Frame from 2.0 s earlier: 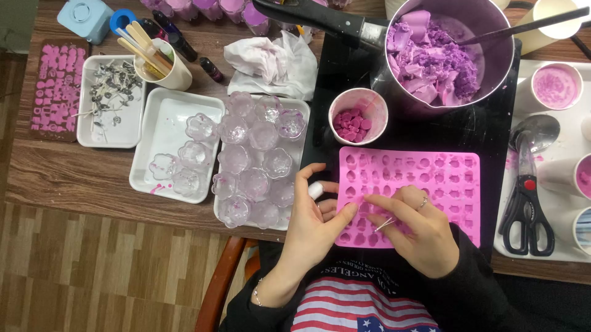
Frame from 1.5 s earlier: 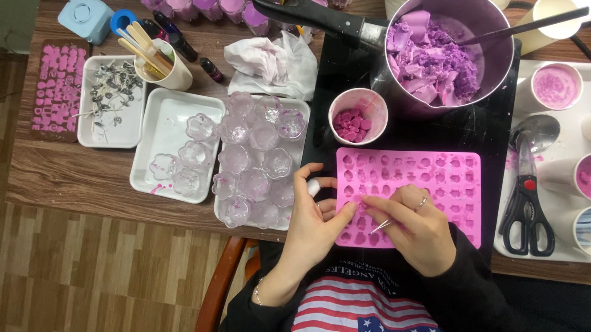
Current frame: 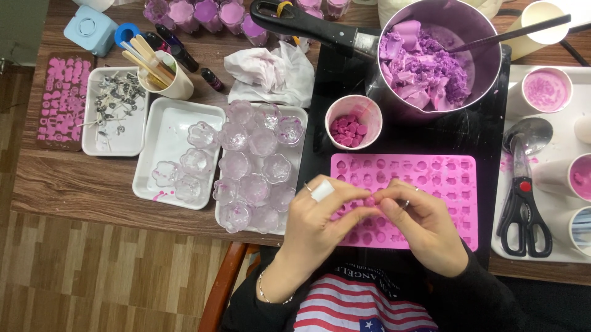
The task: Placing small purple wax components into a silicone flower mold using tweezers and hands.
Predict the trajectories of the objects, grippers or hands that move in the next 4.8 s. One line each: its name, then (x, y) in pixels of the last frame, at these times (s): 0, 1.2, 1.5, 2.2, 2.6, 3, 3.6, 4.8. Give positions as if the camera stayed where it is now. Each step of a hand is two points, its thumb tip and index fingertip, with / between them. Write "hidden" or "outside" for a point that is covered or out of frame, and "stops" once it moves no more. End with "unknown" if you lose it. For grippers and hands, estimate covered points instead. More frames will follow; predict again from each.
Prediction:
metal tweezers: (404, 205) (375, 223) (374, 225) (372, 226) (376, 230) (378, 229) (380, 231) (412, 217)
small pink-purple wax piece: hidden hidden hidden hidden hidden hidden (359, 216) (378, 215)
left hand: (374, 212)/(364, 194) (342, 213)/(315, 172) (344, 219)/(299, 164) (354, 224)/(330, 176) (355, 223)/(324, 171) (355, 221)/(317, 166) (353, 218)/(317, 167) (380, 227)/(372, 210)
right hand: (385, 206)/(372, 205) (372, 232)/(360, 208) (373, 230)/(357, 206) (373, 230)/(358, 204) (368, 227)/(359, 210) (371, 227)/(360, 208) (373, 223)/(365, 212) (389, 216)/(379, 213)

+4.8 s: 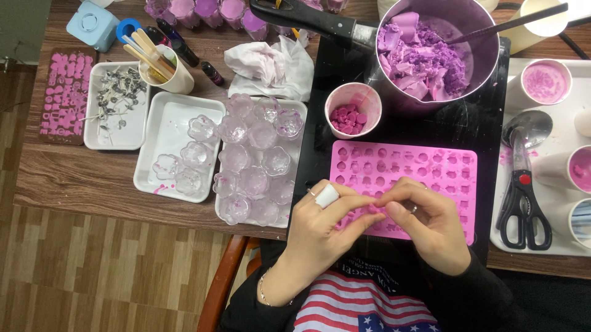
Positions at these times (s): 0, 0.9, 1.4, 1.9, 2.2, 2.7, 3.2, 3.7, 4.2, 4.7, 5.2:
metal tweezers: (413, 209) (407, 200) (411, 183) (414, 186) (409, 195) (374, 224) (371, 235) (374, 235) (371, 240) (370, 244) (379, 239)
small pink-purple wax piece: (378, 207) (382, 211) (377, 183) hidden hidden hidden hidden hidden hidden hidden hidden
small pink-purple wax piece: hidden hidden hidden hidden hidden hidden hidden hidden hidden (349, 231) (359, 221)
left hand: (380, 219)/(371, 201) (386, 227)/(385, 196) (374, 192)/(373, 172) (356, 135)/(350, 113) (345, 152)/(334, 130) (340, 219)/(325, 184) (348, 225)/(334, 187) (347, 226)/(320, 180) (342, 222)/(320, 184) (344, 220)/(321, 190) (340, 219)/(322, 191)
right hand: (389, 209)/(379, 205) (392, 213)/(388, 214) (394, 195)/(386, 187) (395, 196)/(388, 191) (391, 197)/(386, 187) (370, 228)/(360, 206) (364, 224)/(361, 212) (370, 227)/(356, 212) (375, 232)/(354, 218) (379, 236)/(351, 224) (373, 227)/(365, 217)

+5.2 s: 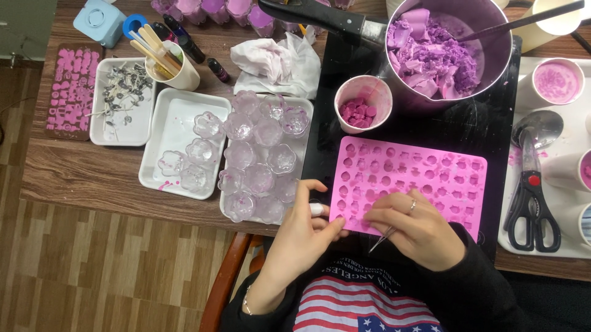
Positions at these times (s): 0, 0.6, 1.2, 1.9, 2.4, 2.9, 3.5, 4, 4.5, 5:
metal tweezers: (381, 240) (403, 235) (423, 217) (447, 196) (434, 197) (431, 201) (428, 200) (435, 198) (418, 195) (397, 197)
small pink-purple wax piece: (362, 221) (377, 207) (377, 205) (374, 199) (374, 197) (376, 199) (378, 200) (373, 194) (355, 184) (347, 176)
left hand: (343, 219)/(324, 191) (370, 212)/(375, 201) (372, 215)/(374, 200) (370, 210)/(371, 193) (370, 208)/(371, 191) (371, 209)/(373, 190) (371, 210)/(374, 192) (369, 205)/(371, 187) (354, 194)/(355, 176) (348, 183)/(341, 159)
right hand: (376, 227)/(368, 217) (382, 215)/(381, 206) (424, 199)/(409, 183) (428, 195)/(415, 180) (419, 201)/(417, 187) (414, 203)/(413, 190) (419, 201)/(414, 188) (419, 199)/(418, 185) (395, 194)/(392, 183) (373, 196)/(373, 182)

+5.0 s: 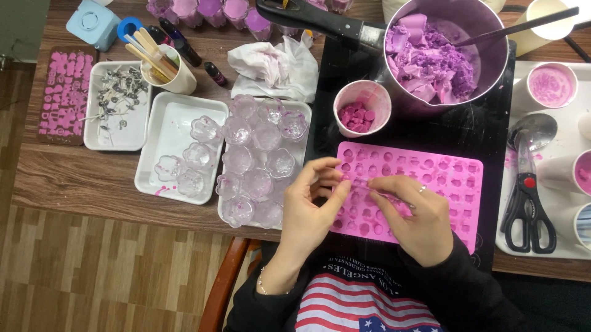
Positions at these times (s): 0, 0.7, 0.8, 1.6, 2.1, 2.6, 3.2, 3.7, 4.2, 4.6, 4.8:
metal tweezers: (397, 198) (399, 197) (409, 199) (421, 193) (420, 192) (421, 192) (422, 192) (420, 192) (423, 193) (424, 191) (429, 192)
small pink-purple wax piece: (347, 178) (351, 178) (350, 178) (366, 192) (366, 196) (366, 198) (362, 191) (365, 194) (370, 196) (373, 201) (373, 200)
left hand: (349, 186)/(341, 162) (351, 183)/(340, 162) (351, 185)/(343, 165) (365, 201)/(360, 177) (365, 202)/(360, 174) (365, 204)/(363, 176) (361, 199)/(368, 182) (365, 204)/(363, 189) (368, 207)/(365, 194) (370, 213)/(365, 201) (372, 213)/(366, 203)
right hand: (373, 198)/(373, 184) (380, 198)/(381, 184) (388, 197)/(388, 182) (409, 195)/(410, 184) (412, 192)/(409, 180) (410, 194)/(409, 180) (409, 194)/(410, 180) (407, 193)/(408, 181) (409, 195)/(411, 180) (417, 191)/(415, 175) (417, 194)/(416, 175)

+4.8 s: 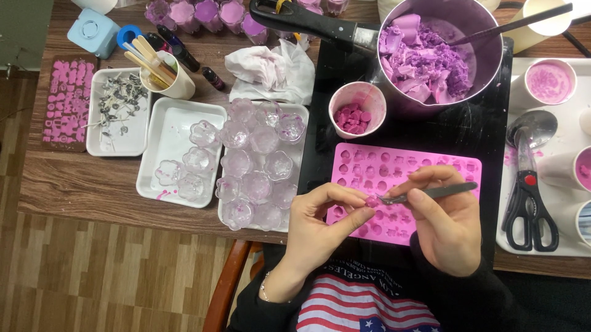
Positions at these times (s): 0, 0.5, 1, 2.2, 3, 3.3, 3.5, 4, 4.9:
metal tweezers: (428, 193) (423, 208) (425, 206) (453, 214) outside outside outside (534, 210) (407, 204)
small pink-purple wax piece: (372, 201) (374, 197) (379, 204) (418, 211) (552, 169) hidden hidden hidden hidden
left hand: (371, 214)/(365, 204) (372, 210)/(372, 188) (378, 214)/(378, 195) (425, 221)/(423, 203) (513, 232)/(525, 196) (517, 236)/(529, 204) (514, 236)/(525, 204) (477, 217)/(484, 182) (346, 192)/(324, 163)
right hand: (417, 195)/(416, 175) (392, 208)/(382, 194) (389, 208)/(382, 199) (426, 217)/(412, 210) (563, 178)/(549, 170) outside/(574, 188) outside/(581, 170) (570, 179)/(555, 173) (383, 205)/(380, 182)

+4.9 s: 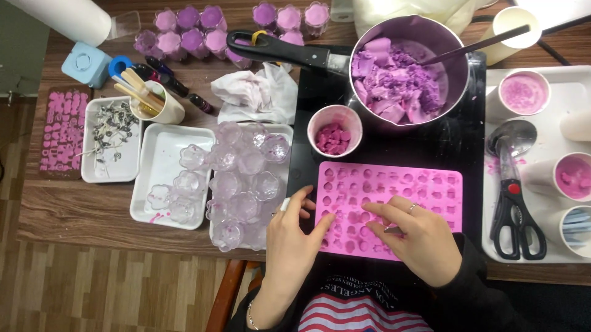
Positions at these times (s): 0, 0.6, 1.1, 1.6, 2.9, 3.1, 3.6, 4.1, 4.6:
metal tweezers: (392, 227) (385, 222) (388, 229) (392, 234) (400, 245) (422, 253) (426, 271) (426, 280) (422, 262)
small pink-purple wax piece: hidden hidden hidden hidden (365, 215) (374, 213) (381, 223) (373, 226) (366, 220)
left hand: (332, 217)/(310, 188) (343, 212)/(316, 176) (351, 209)/(347, 200) (351, 208)/(329, 180) (347, 208)/(319, 177) (343, 207)/(319, 178) (376, 237)/(372, 217) (372, 236)/(363, 210) (367, 234)/(363, 205)
right hand: (368, 228)/(364, 205) (370, 222)/(363, 197) (367, 225)/(364, 201) (363, 226)/(362, 203) (367, 222)/(370, 210) (377, 218)/(382, 212) (382, 231)/(391, 227) (379, 238)/(387, 235) (373, 228)/(378, 215)

